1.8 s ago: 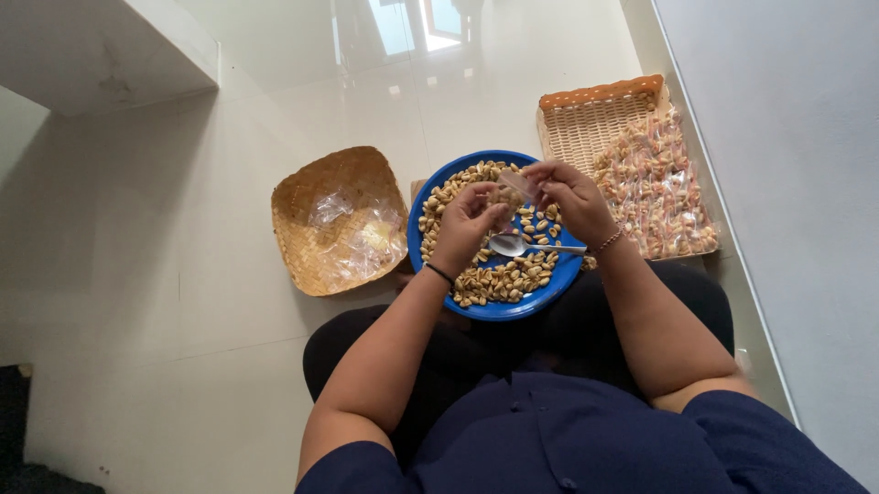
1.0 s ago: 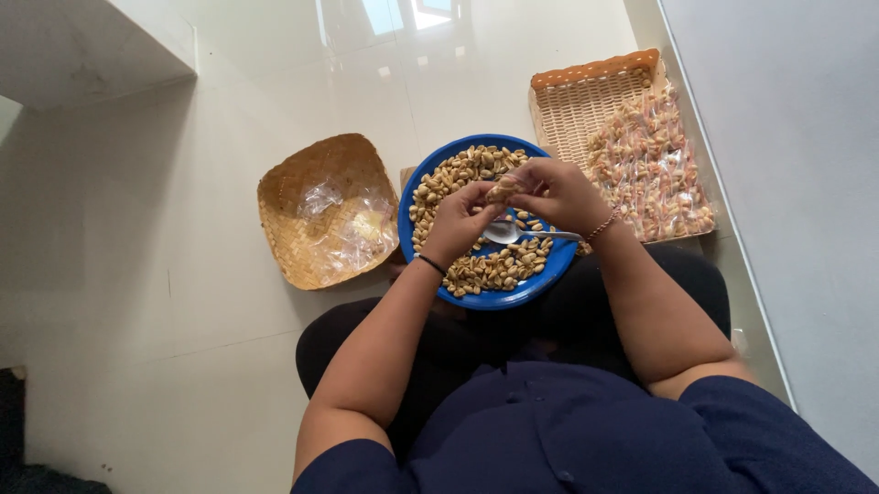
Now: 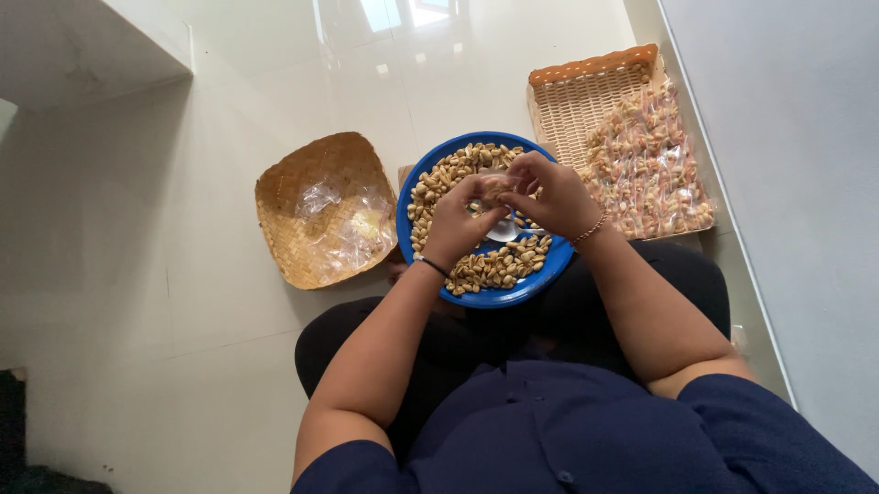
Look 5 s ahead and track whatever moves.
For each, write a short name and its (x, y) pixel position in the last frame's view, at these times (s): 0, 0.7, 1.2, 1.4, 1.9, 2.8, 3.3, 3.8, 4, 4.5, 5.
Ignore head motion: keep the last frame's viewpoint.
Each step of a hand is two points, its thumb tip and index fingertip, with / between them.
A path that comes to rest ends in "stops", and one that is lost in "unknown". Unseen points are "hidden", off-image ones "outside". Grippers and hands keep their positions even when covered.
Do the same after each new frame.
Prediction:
metal spoon: (527, 231) (527, 231) (527, 231) (527, 231) (527, 231) (527, 231) (535, 228) (498, 211) (512, 205) (571, 175) (540, 177)
small clear peanut bag: (497, 188) (483, 200) (483, 200) (484, 200) (481, 203) (483, 199) (445, 184) (441, 186) (440, 186) (458, 190) (488, 195)
left hand: (509, 213)/(497, 185) (503, 211)/(503, 190) (493, 208)/(497, 196) (492, 210)/(496, 198) (498, 213)/(498, 190) (506, 213)/(491, 208) (477, 183)/(455, 192) (472, 181)/(451, 190) (469, 182)/(449, 191) (477, 192)/(463, 194) (478, 205)/(480, 200)
right hand: (502, 198)/(513, 175) (491, 204)/(488, 186) (491, 205)/(487, 198) (490, 205)/(490, 195) (488, 208)/(493, 206) (526, 185)/(500, 182) (592, 233)/(586, 210) (536, 197)/(532, 191) (556, 183)/(550, 178) (655, 138)/(652, 135) (606, 133)/(602, 128)

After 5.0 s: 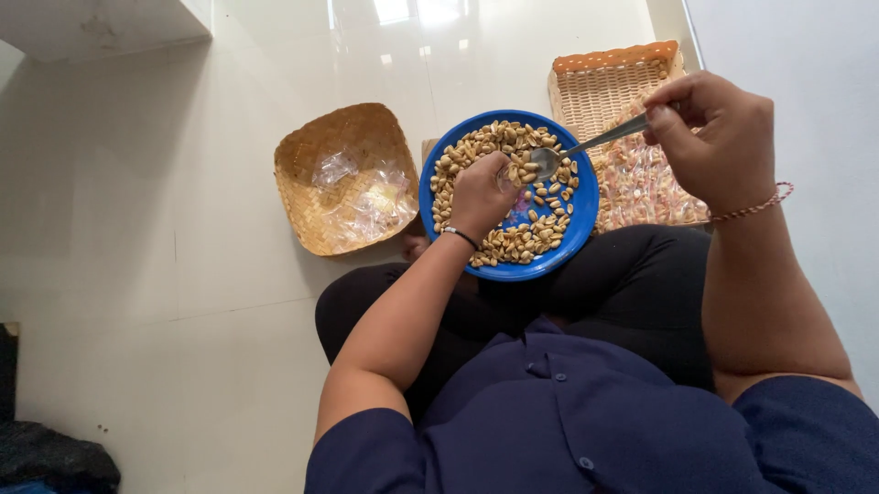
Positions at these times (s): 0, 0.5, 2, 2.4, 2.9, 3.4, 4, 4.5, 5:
metal spoon: (602, 139) (603, 143) hidden hidden (583, 187) stops
small clear peanut bag: (518, 172) (519, 172) (543, 228) (546, 233) (545, 193) (544, 165) (615, 104) (659, 126) (658, 142)
left hand: (507, 181)/(509, 176) (526, 181)/(512, 180) (562, 243)/(554, 230) (554, 254)/(558, 239) (549, 207)/(544, 184) (548, 189)/(539, 161) (550, 173)/(536, 128) (531, 154)/(527, 131) (334, 111)/(324, 103)
right hand: (655, 109)/(652, 102) (675, 108)/(672, 104) (556, 241)/(549, 226) (557, 246)/(549, 246) (560, 199)/(558, 194) (567, 164)/(572, 166) (634, 106)/(645, 114) (667, 120)/(672, 133) (650, 136)/(656, 141)

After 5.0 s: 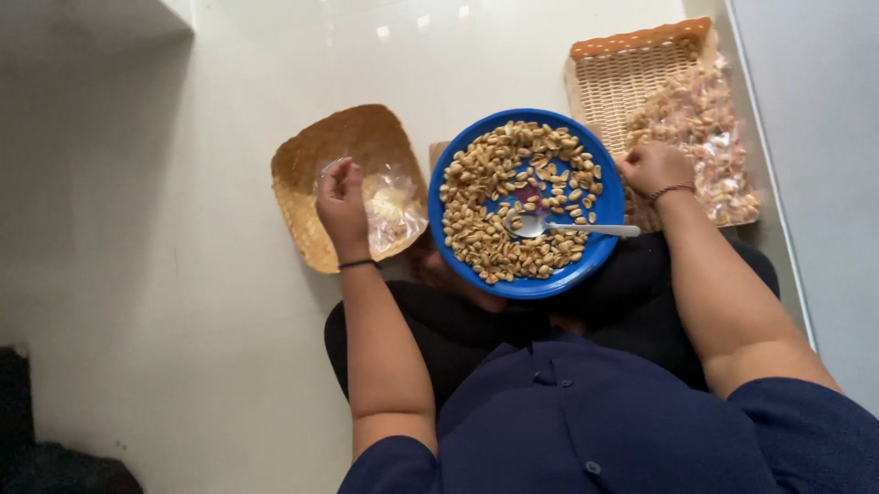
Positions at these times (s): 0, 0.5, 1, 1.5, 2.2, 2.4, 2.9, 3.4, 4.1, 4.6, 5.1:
small clear peanut bag: hidden (361, 204) (339, 193) (446, 195) (486, 216) (491, 212) (494, 217) (495, 213) (503, 227) stops
left hand: (357, 168)/(349, 161) (393, 223)/(365, 198) (351, 194)/(359, 194) (437, 195)/(452, 192) (496, 218)/(476, 206) (511, 225)/(500, 222) (503, 226)/(503, 219) (501, 229)/(504, 226) (497, 238)/(493, 243) (496, 235)/(495, 239) (505, 243)/(498, 233)
right hand: (624, 163)/(631, 165) (626, 153)/(633, 154) (631, 152)/(633, 152) (520, 214)/(514, 203) (506, 225)/(506, 223) (505, 226)/(505, 226) (503, 235)/(506, 225) (507, 236)/(507, 228) (508, 235)/(500, 220) (514, 230)/(506, 234) (514, 234)/(502, 234)

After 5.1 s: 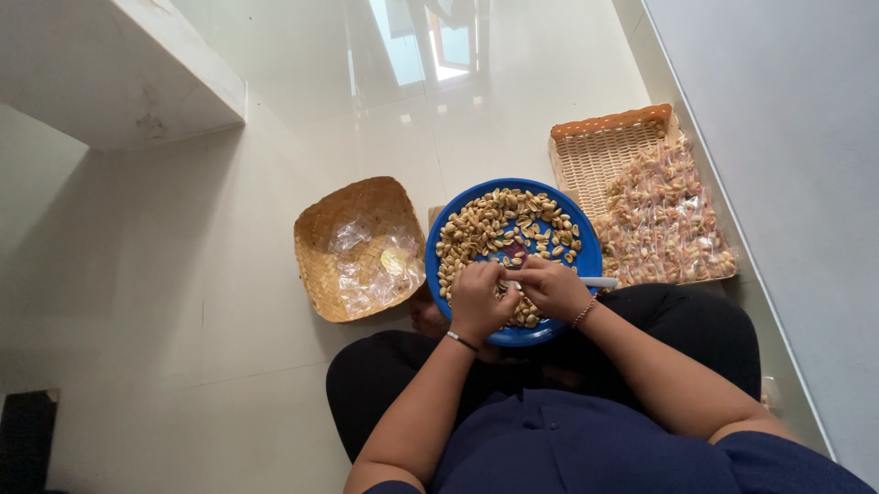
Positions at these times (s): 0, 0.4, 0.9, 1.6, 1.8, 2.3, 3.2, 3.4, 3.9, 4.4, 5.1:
metal spoon: (559, 281) (559, 281) (559, 281) (559, 281) (561, 273) (546, 251) (546, 216) (540, 244) (582, 224) (521, 251) (523, 257)
small clear peanut bag: (507, 277) (511, 279) (510, 277) (497, 270) (486, 258) (481, 261) (482, 255) (484, 248) (492, 249) (508, 254) (511, 257)
left hand: (513, 289)/(506, 279) (516, 290)/(513, 263) (515, 283)/(508, 272) (508, 271)/(494, 269) (491, 250)/(482, 257) (491, 251)/(485, 256) (495, 247)/(485, 252) (499, 242)/(488, 245) (509, 247)/(494, 249) (526, 257)/(508, 248) (530, 254)/(513, 251)
right hand: (521, 281)/(510, 281) (523, 280)/(512, 283) (524, 280)/(511, 282) (572, 241)/(574, 222) (603, 272)/(609, 246) (589, 243)/(589, 227) (585, 208)/(577, 210) (565, 221)/(555, 229) (633, 191)/(618, 202) (543, 218)/(543, 232) (544, 237)/(544, 237)

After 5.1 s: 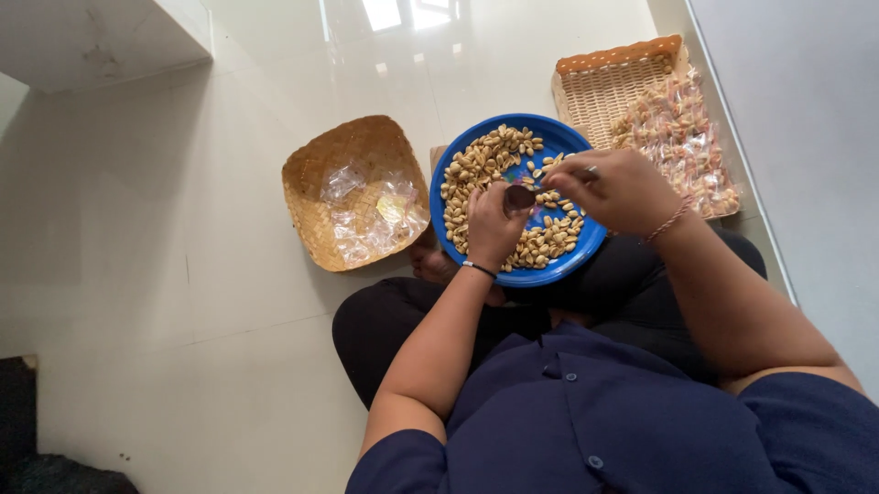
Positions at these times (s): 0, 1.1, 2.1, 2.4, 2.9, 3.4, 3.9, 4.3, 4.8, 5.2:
metal spoon: (547, 184) (602, 178) (560, 190) (602, 182) (550, 248) (558, 244) stops
small clear peanut bag: (512, 204) (500, 204) (508, 207) (502, 206) (508, 219) (561, 244) (580, 215) (560, 202) (644, 118) (637, 133)
left hand: (532, 201)/(515, 198) (519, 198)/(499, 200) (521, 203)/(508, 202) (520, 204)/(507, 195) (494, 215)/(520, 180) (526, 233)/(583, 174) (582, 231)/(577, 211) (575, 221)/(563, 203) (568, 194)/(558, 172) (560, 191)/(553, 170)
right hand: (552, 177)/(552, 178) (637, 153)/(619, 163) (580, 177)/(572, 182) (625, 177)/(616, 180) (575, 285)/(560, 267) (569, 258)/(563, 228) (591, 224)/(599, 177) (573, 202)/(579, 194) (654, 109)/(659, 116) (638, 127)/(641, 119)

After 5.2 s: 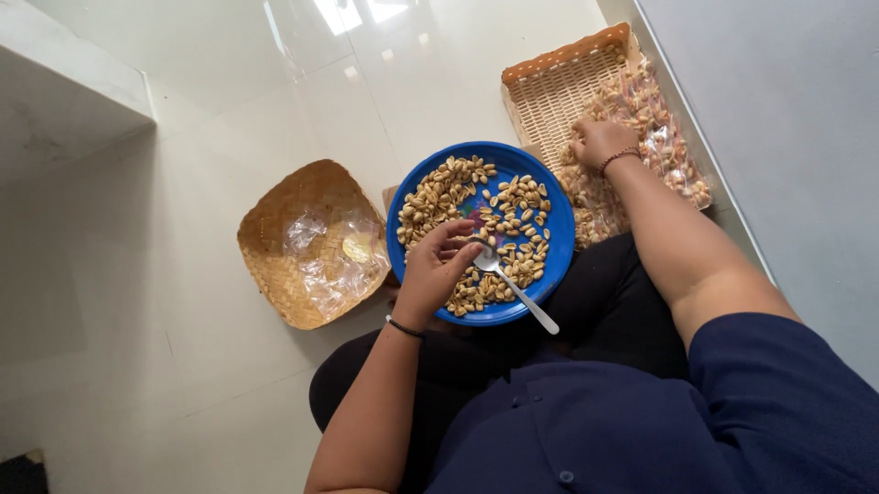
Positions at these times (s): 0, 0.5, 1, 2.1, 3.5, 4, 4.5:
small clear peanut packet: (734, 340) (734, 340) hidden hidden (568, 299) (576, 301) (583, 303)
left hand: (481, 247)/(473, 222) (465, 254)/(462, 232) (468, 261)/(462, 239) (471, 278)/(468, 260) (555, 312)/(543, 309) (570, 310)/(561, 306) (567, 317)/(566, 303)
right hand: (574, 143)/(577, 132) (722, 216)/(728, 201) (715, 326)/(722, 305) (719, 298)/(721, 296) (588, 272)/(564, 274) (572, 270)/(553, 287) (581, 269)/(570, 291)

